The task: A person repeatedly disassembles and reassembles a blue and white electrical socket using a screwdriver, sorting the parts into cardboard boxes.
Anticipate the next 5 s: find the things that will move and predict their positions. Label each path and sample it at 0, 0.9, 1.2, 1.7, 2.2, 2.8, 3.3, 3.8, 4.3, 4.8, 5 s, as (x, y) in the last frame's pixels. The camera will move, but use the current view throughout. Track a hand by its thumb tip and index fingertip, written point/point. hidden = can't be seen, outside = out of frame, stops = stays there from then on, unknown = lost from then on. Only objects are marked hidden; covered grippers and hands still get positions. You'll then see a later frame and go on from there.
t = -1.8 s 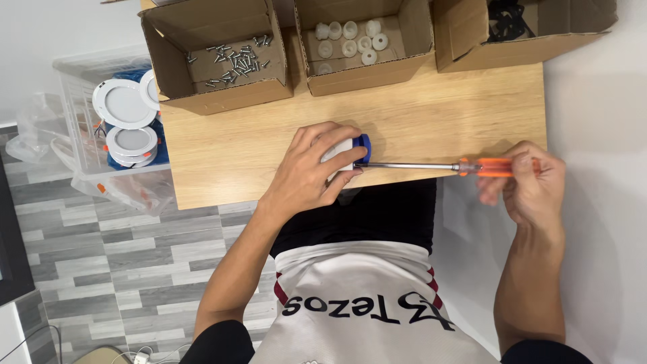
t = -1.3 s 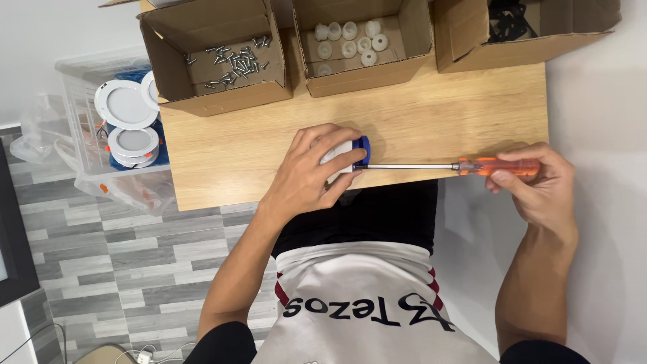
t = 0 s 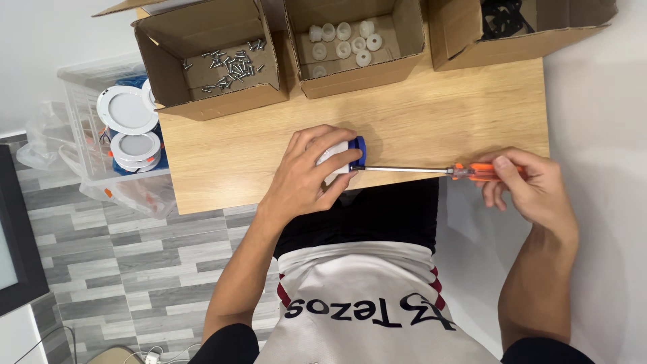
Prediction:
orange-handled screwdriver: (449, 171) (454, 169) (452, 165) (453, 165) (453, 167) (452, 169) (453, 162) (464, 166) (467, 168) (473, 165) (467, 168)
small silver screw: hidden hidden hidden hidden hidden hidden hidden (360, 166) (361, 167) (255, 82) hidden
left hand: (356, 169)/(359, 155) (357, 168)/(358, 149) (357, 166)/(358, 149) (352, 169)/(359, 151) (350, 170)/(359, 151) (351, 169)/(359, 151) (352, 166)/(359, 151) (359, 162)/(358, 153) (359, 164)/(357, 168) (255, 83)/(247, 87) (240, 59)/(227, 66)
right hand: (497, 159)/(479, 165) (495, 171)/(494, 166) (492, 185)/(499, 150) (489, 180)/(498, 170) (495, 166)/(495, 153) (496, 164)/(490, 157) (511, 171)/(500, 143) (512, 177)/(526, 169) (517, 180)/(534, 178) (523, 181)/(540, 175) (522, 179)/(531, 168)

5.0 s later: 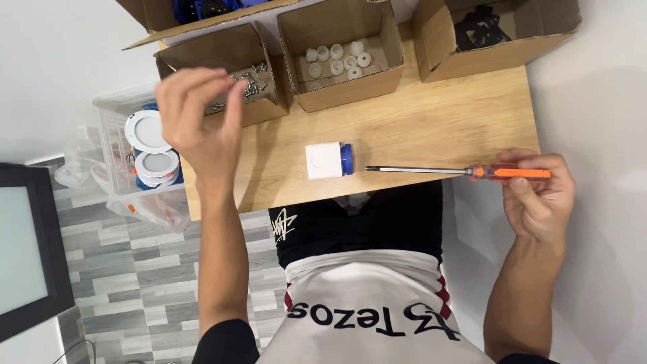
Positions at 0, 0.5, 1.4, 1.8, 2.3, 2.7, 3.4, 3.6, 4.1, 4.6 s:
orange-handled screwdriver: (462, 171) (465, 168) (450, 171) (449, 172) (445, 169) (443, 166) (445, 164) (443, 163) (446, 152) (445, 161)
blue socket with flip lid: (347, 159) (349, 159) (354, 153) (355, 158) (353, 167) (353, 173) (354, 175) (356, 174) (353, 172) (351, 166)
white socket housing: (323, 161) (329, 162) (336, 161) (336, 165) (335, 169) (335, 173) (337, 176) (337, 175) (337, 172) (334, 168)
left hand: (242, 76)/(231, 82) (358, 179)/(342, 143) (362, 173)/(354, 157) (361, 175)/(355, 161) (350, 178)/(355, 165) (349, 181)/(356, 168) (353, 181)/(359, 168) (354, 181)/(360, 166) (350, 182)/(354, 168) (346, 181)/(351, 167)
right hand: (516, 180)/(524, 169) (525, 170)/(526, 163) (505, 167)/(506, 164) (502, 164)/(500, 165) (491, 168)/(497, 172) (486, 174)/(494, 158) (486, 174)/(496, 143) (495, 148)/(479, 152) (482, 164)/(493, 133) (479, 174)/(487, 162)

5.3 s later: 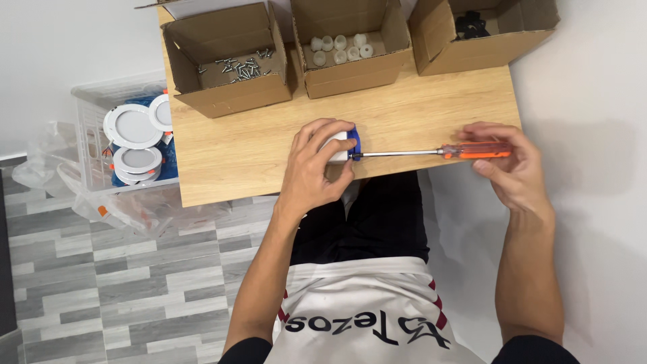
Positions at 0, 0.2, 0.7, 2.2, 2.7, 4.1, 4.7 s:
orange-handled screwdriver: (437, 153) (435, 156) (434, 153) (443, 150) (446, 149) (436, 118) (417, 114)
left hand: (349, 160)/(354, 147) (348, 162)/(353, 147) (348, 161)/(354, 148) (347, 158)/(353, 149) (357, 153)/(353, 153) (241, 38)/(232, 48) (337, 130)/(347, 130)
right hand: (476, 164)/(477, 136) (479, 139)/(464, 150) (471, 159)/(469, 139) (482, 150)/(488, 139) (487, 159)/(501, 155) (477, 127)/(488, 122) (448, 130)/(452, 123)

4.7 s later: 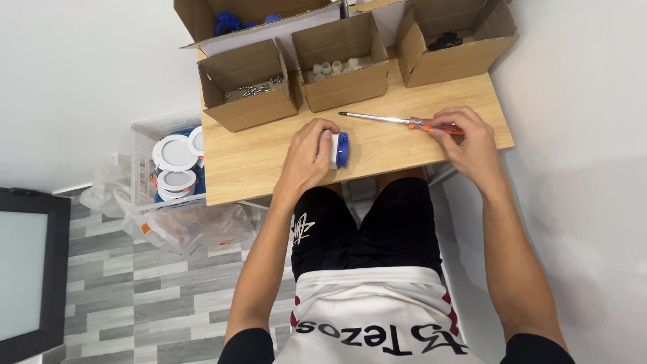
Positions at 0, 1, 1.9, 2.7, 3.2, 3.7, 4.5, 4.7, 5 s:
blue socket with flip lid: (343, 150) (351, 147) (355, 143) (359, 137) (362, 136) (358, 138) (333, 189) (321, 183) (321, 184)
white socket housing: (330, 150) (314, 139) hidden (307, 141) stops
black rubber gasket: hidden (357, 146) (354, 143) (383, 51) (446, 39) hidden hidden hidden hidden
left hand: (327, 132)/(337, 132) (305, 126)/(310, 124) (344, 130)/(346, 130) (351, 44)/(361, 44) (453, 7)/(437, 5) (376, 72)/(361, 76) (342, 206)/(309, 176) (319, 196)/(307, 176) (306, 192)/(317, 169)
right hand: (428, 130)/(431, 124) (352, 167)/(351, 125) (352, 166)/(357, 124) (353, 155)/(363, 121) (362, 155)/(367, 121) (353, 161)/(370, 120) (353, 199)/(377, 156) (403, 140)/(420, 108) (407, 141)/(409, 128)

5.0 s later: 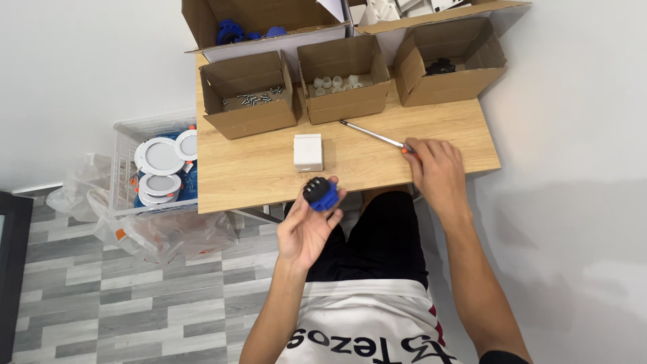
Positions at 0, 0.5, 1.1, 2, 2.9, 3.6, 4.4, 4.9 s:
orange-handled screwdriver: (401, 146) (395, 215) (384, 240) (378, 241) (370, 247) (381, 250) (375, 247) (372, 248)
blue socket with flip lid: (321, 194) (328, 187) (339, 183) (333, 186) (336, 187) stops
left hand: (307, 202)/(317, 180) (312, 183)/(324, 165) (325, 176)/(338, 167) (325, 179)/(334, 175) (330, 176)/(336, 175) (331, 176)/(339, 176) (336, 182)/(344, 178) (335, 180)/(341, 178)
right hand: (404, 156)/(406, 144) (402, 240)/(398, 214) (391, 260)/(384, 235) (382, 264)/(378, 237) (380, 265)/(371, 238) (388, 271)/(381, 243) (381, 269)/(377, 242) (378, 269)/(371, 243)

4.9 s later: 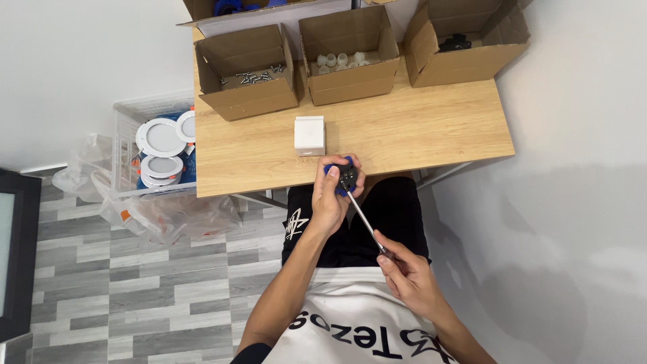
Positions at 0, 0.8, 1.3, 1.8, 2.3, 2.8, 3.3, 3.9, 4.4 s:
orange-handled screwdriver: (375, 238) (398, 230) (395, 237) (383, 272) (360, 262) (360, 244) (387, 207) (381, 198) (382, 189)
blue socket with flip lid: (344, 177) (341, 181) (343, 186) (336, 177) (346, 188) (352, 195) (365, 206) stops
left hand: (338, 168)/(344, 165) (345, 192)/(339, 164) (356, 206)/(328, 170) (336, 197)/(331, 154) (330, 187)/(349, 159) (334, 182)/(353, 162) (350, 195)/(376, 182) (347, 191)/(376, 179) (348, 190)/(379, 192)
right hand: (381, 260)/(375, 233) (397, 255)/(396, 240) (390, 255)/(396, 245) (382, 254)/(388, 250) (359, 222)/(363, 206) (359, 214)/(359, 194) (382, 173)/(383, 169) (375, 169)/(379, 168) (376, 166)/(378, 167)

